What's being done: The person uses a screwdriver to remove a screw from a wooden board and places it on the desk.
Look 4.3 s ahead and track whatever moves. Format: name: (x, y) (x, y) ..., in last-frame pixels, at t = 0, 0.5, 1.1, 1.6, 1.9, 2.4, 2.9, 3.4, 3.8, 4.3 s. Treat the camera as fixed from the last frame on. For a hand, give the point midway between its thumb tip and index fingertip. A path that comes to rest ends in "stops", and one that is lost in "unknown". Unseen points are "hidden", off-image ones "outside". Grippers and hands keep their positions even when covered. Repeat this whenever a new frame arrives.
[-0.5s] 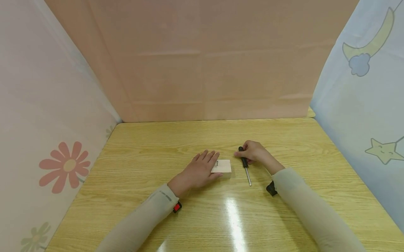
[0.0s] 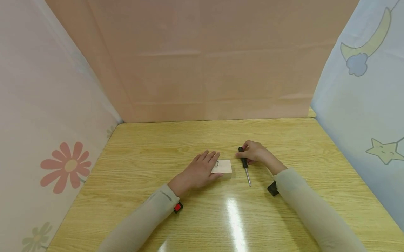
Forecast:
right hand: (243, 154) (243, 154) (243, 153) (243, 154) (243, 153) (243, 153) (244, 153) (245, 153) (247, 152) (252, 151)

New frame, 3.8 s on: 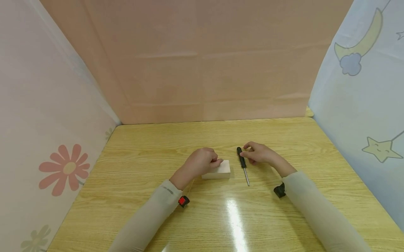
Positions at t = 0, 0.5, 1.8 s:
left hand: (219, 165) (221, 167) (195, 162)
right hand: (246, 152) (250, 151) (253, 156)

